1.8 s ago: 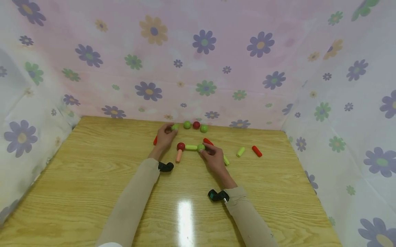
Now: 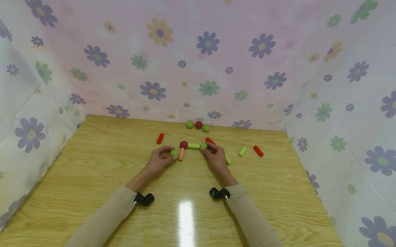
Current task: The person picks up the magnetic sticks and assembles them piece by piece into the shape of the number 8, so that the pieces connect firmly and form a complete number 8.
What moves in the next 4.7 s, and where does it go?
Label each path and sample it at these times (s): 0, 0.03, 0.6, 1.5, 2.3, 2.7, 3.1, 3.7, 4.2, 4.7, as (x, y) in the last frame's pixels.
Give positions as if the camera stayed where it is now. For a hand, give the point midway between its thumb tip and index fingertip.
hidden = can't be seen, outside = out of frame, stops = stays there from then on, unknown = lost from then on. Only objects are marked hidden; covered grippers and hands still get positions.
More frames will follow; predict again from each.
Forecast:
green magnetic ball: (174, 153) (174, 154) (174, 158) (173, 161) (175, 162) (176, 162) (177, 161) (178, 161) stops
left hand: (178, 154) (178, 154) (178, 158) (177, 162) (179, 163) (180, 163) (181, 162) (181, 161) stops
right hand: (207, 146) (207, 146) (210, 144) (185, 155) (183, 155) (183, 154) (183, 153) (183, 152) (189, 151) (206, 147)

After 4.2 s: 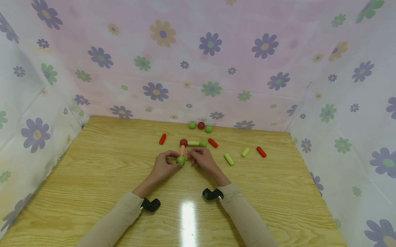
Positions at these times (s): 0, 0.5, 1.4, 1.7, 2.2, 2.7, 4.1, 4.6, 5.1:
yellow-green magnetic stick: (229, 159) (229, 159) (229, 159) (228, 158) (229, 159) (227, 157) (206, 157) (199, 159) (196, 158)
right hand: (191, 152) (208, 148) (233, 154) (232, 158) (232, 160) (233, 158) (213, 159) (206, 160) (203, 159)

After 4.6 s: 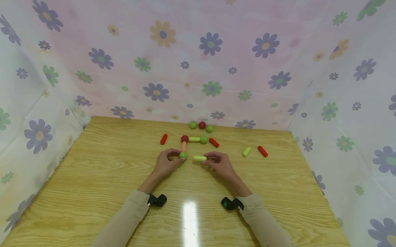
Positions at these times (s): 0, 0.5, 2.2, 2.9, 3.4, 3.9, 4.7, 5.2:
green magnetic ball: (210, 128) (210, 128) (210, 128) (210, 128) (210, 128) (210, 129) (209, 129) (208, 139)
right hand: (207, 160) (205, 159) (205, 154) (217, 133) (215, 127) (212, 129) (212, 129) (211, 139)

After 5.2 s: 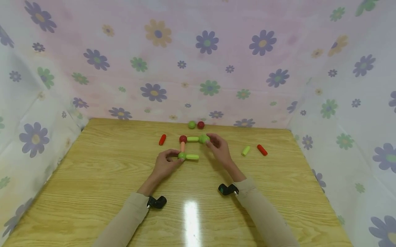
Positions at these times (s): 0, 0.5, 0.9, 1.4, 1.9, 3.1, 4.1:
green magnetic ball: (206, 139) (206, 152) (205, 157) stops
right hand: (210, 138) (211, 151) (210, 155) (207, 157) (208, 155) (215, 152) (219, 142)

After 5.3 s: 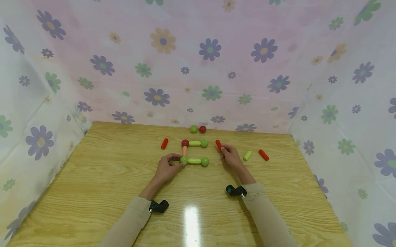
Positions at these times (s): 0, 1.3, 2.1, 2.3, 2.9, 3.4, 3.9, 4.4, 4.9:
red magnetic stick: (219, 145) (216, 146) (208, 150) stops
right hand: (225, 147) (217, 149) (211, 151) stops

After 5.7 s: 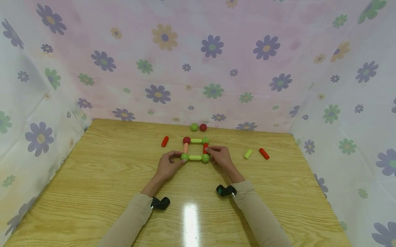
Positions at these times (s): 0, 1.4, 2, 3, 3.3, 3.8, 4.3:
left hand: (188, 158) (190, 157) (189, 157) (171, 150) (166, 143) (168, 142) (169, 141)

